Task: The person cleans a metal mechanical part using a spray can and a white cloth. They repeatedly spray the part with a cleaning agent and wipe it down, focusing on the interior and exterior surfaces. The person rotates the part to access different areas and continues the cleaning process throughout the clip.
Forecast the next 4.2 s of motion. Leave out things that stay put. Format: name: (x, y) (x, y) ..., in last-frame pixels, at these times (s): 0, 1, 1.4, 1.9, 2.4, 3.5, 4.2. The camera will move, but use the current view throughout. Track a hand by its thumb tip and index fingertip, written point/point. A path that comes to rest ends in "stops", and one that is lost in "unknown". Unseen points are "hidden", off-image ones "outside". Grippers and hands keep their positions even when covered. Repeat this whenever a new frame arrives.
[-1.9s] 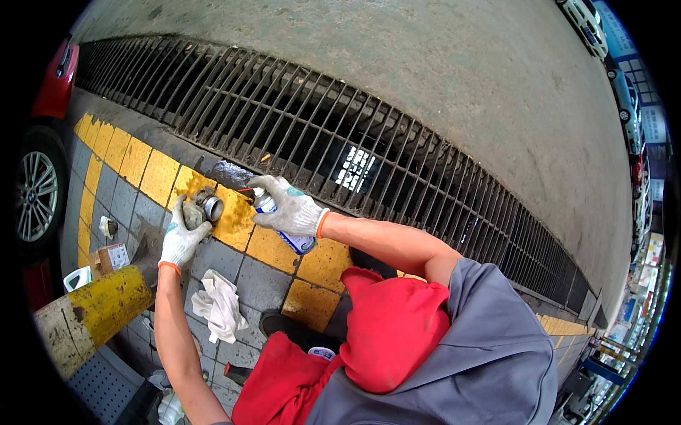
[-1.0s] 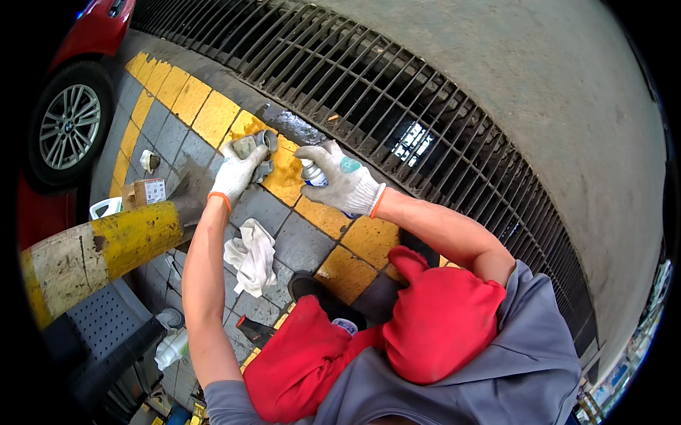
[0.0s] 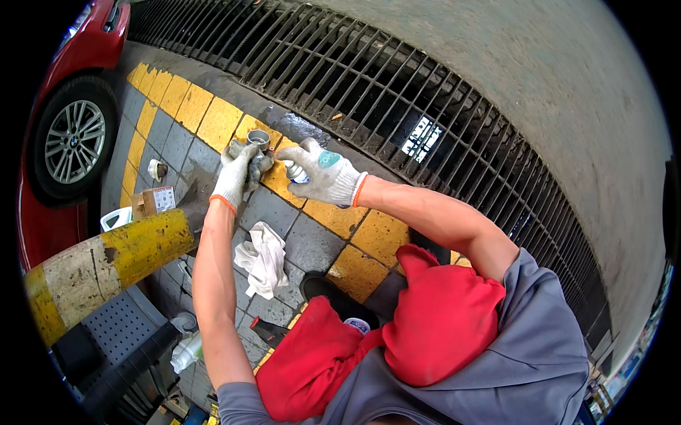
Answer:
blue and white spray can with red straw: (312, 177) (323, 188) (316, 185) (321, 188) (324, 185) (333, 185) (334, 185)
left hand: (251, 140)/(239, 145) (246, 140)/(261, 150) (248, 140)/(265, 152) (254, 140)/(258, 144) (249, 139)/(258, 143) (243, 147)/(256, 155) (243, 148)/(260, 151)
right hand: (295, 187)/(279, 158) (297, 190)/(285, 155) (291, 188)/(279, 152) (296, 190)/(284, 156) (300, 187)/(289, 150) (304, 181)/(298, 143) (304, 184)/(297, 146)

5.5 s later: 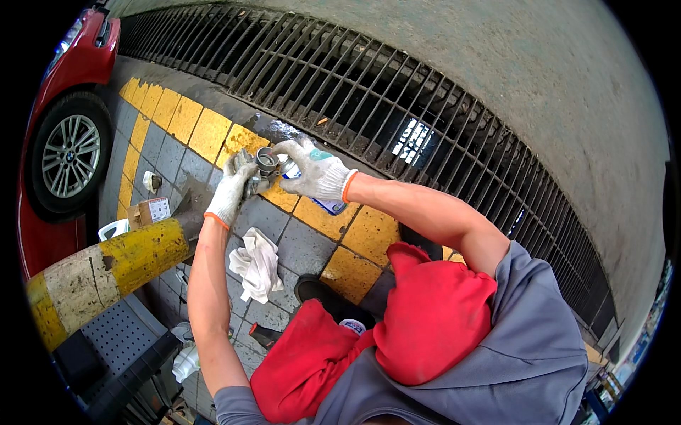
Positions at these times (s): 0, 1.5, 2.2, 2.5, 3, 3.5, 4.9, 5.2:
left hand: (253, 165)/(239, 157) (267, 171)/(240, 153) (260, 183)/(237, 155) (262, 183)/(241, 160) (265, 182)/(241, 158) (273, 180)/(240, 155) (263, 178)/(244, 155) (266, 179)/(244, 156)

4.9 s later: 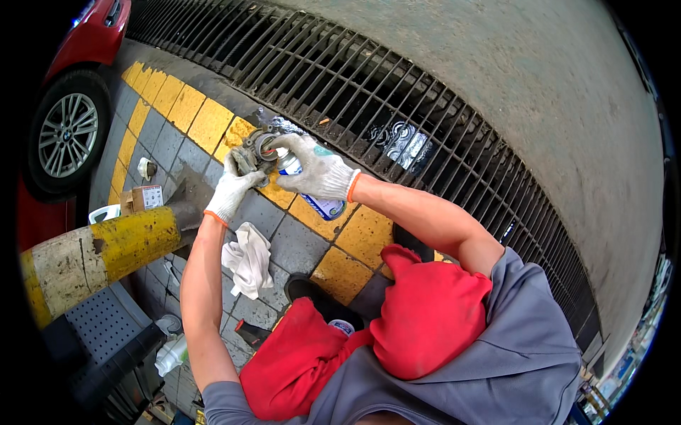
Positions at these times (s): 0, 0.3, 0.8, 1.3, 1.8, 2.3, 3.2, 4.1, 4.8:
grey metal throttle body: (255, 153) (254, 154) (259, 154) (253, 153) (251, 154) (258, 160) (262, 165) (273, 172) (272, 173)
left hand: (261, 174)/(243, 149) (264, 175)/(243, 150) (268, 173)/(242, 149) (265, 169)/(238, 147) (261, 164)/(236, 151) (251, 165)/(252, 156) (250, 168)/(259, 162) (265, 161)/(274, 162) (263, 160)/(272, 163)
right hand: (281, 180)/(273, 145) (281, 184)/(270, 148) (286, 186)/(275, 154) (291, 189)/(280, 156) (292, 187)/(283, 153) (284, 175)/(282, 139) (292, 200)/(270, 174) (304, 201)/(282, 180) (306, 197)/(286, 175)

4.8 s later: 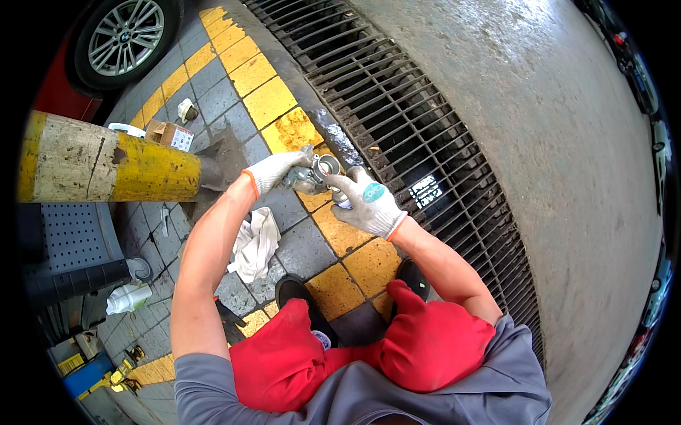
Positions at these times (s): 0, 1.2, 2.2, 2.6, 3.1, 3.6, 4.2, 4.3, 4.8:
grey metal throttle body: (312, 173) (312, 172) (318, 154) (307, 148) (305, 158) stops
blue and white spray can with red straw: (353, 204) (355, 203) (364, 204) (361, 202) (357, 204) (357, 199) (359, 204) (360, 206) (376, 202)
left hand: (310, 158)/(315, 164) (310, 160)/(312, 160) (319, 172)/(298, 132) (301, 161)/(285, 126) (288, 161)/(297, 142) (296, 155)/(305, 147) (310, 173)/(294, 138) (308, 175)/(296, 138) (290, 180)/(308, 162)
right hand: (339, 209)/(330, 181) (339, 206)/(332, 175) (342, 197)/(348, 165) (342, 193)/(351, 155) (334, 196)/(340, 157) (333, 193)/(338, 155) (336, 196)/(343, 160) (337, 199)/(342, 163) (357, 189)/(365, 156)

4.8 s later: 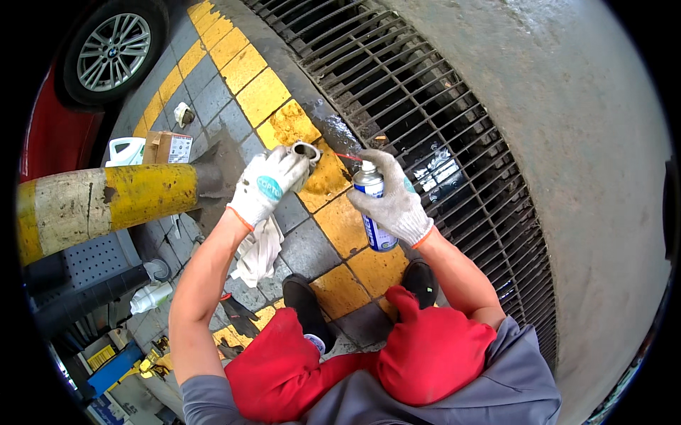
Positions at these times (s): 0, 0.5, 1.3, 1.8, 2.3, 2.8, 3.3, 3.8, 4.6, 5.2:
grey metal throttle body: (301, 161) (291, 176) (283, 174) stops
blue and white spray can with red straw: (376, 207) (357, 219) (343, 209) (356, 236) (365, 241) (348, 248) (330, 259) (329, 253) (332, 258) (328, 258)
white cloth: (259, 251) (259, 251) (259, 251) (259, 251) (259, 251) (260, 242) (271, 236) (277, 227) stops
left hand: (287, 181)/(304, 162) (276, 197)/(297, 190) (260, 178)/(281, 160) (273, 171)/(287, 153) (266, 187)/(256, 177) (252, 238)/(251, 239) (240, 211)/(248, 208) (250, 200)/(263, 197) (250, 199)/(260, 193) (247, 200)/(258, 194)
right hand: (354, 194)/(364, 155) (334, 212)/(340, 174) (322, 209)/(326, 169) (344, 251)/(344, 211) (355, 261)/(361, 222) (337, 269)/(343, 218) (324, 280)/(312, 243) (313, 265)/(307, 231) (314, 268)/(307, 235) (310, 274)/(301, 240)

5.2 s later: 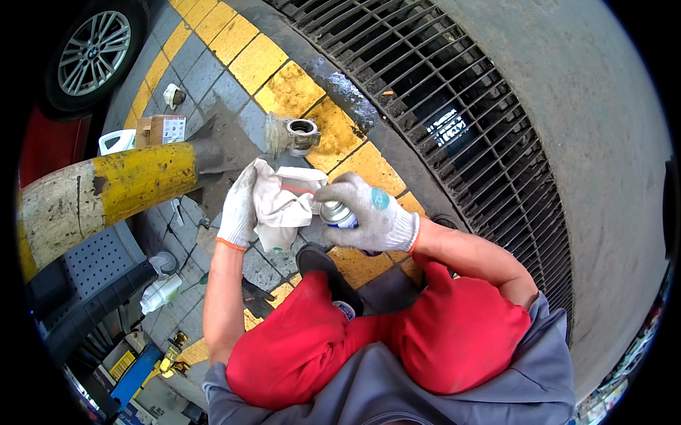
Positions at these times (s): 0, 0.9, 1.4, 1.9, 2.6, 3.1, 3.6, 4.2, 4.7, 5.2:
grey metal throttle body: (292, 135) (292, 135) (292, 135) (292, 135) (292, 135) (292, 135) (294, 134) (292, 160) (283, 183) (280, 183)
blue and white spray can with red straw: (348, 221) (348, 222) (349, 221) (310, 103) (245, 92) stops
white cloth: (285, 200) (284, 199) (284, 198) (286, 199) (281, 212) (321, 210) (343, 191) (355, 177) (339, 175) (336, 180)
left hand: (251, 171)/(262, 164) (238, 167)/(259, 162) (234, 165)/(262, 162) (256, 190)/(253, 170) (268, 219)/(241, 166) (288, 195)/(276, 161) (308, 153)/(262, 121) (297, 187)/(267, 138) (299, 210)/(285, 184) (290, 204)/(280, 180)
right hand: (330, 240)/(317, 203) (333, 241)/(321, 205) (334, 239)/(321, 202) (292, 130)/(289, 62) (269, 141)/(254, 112) (325, 192)/(317, 197) (370, 177)/(349, 162) (366, 155)/(354, 154) (319, 210)/(314, 205) (314, 212)/(302, 201)

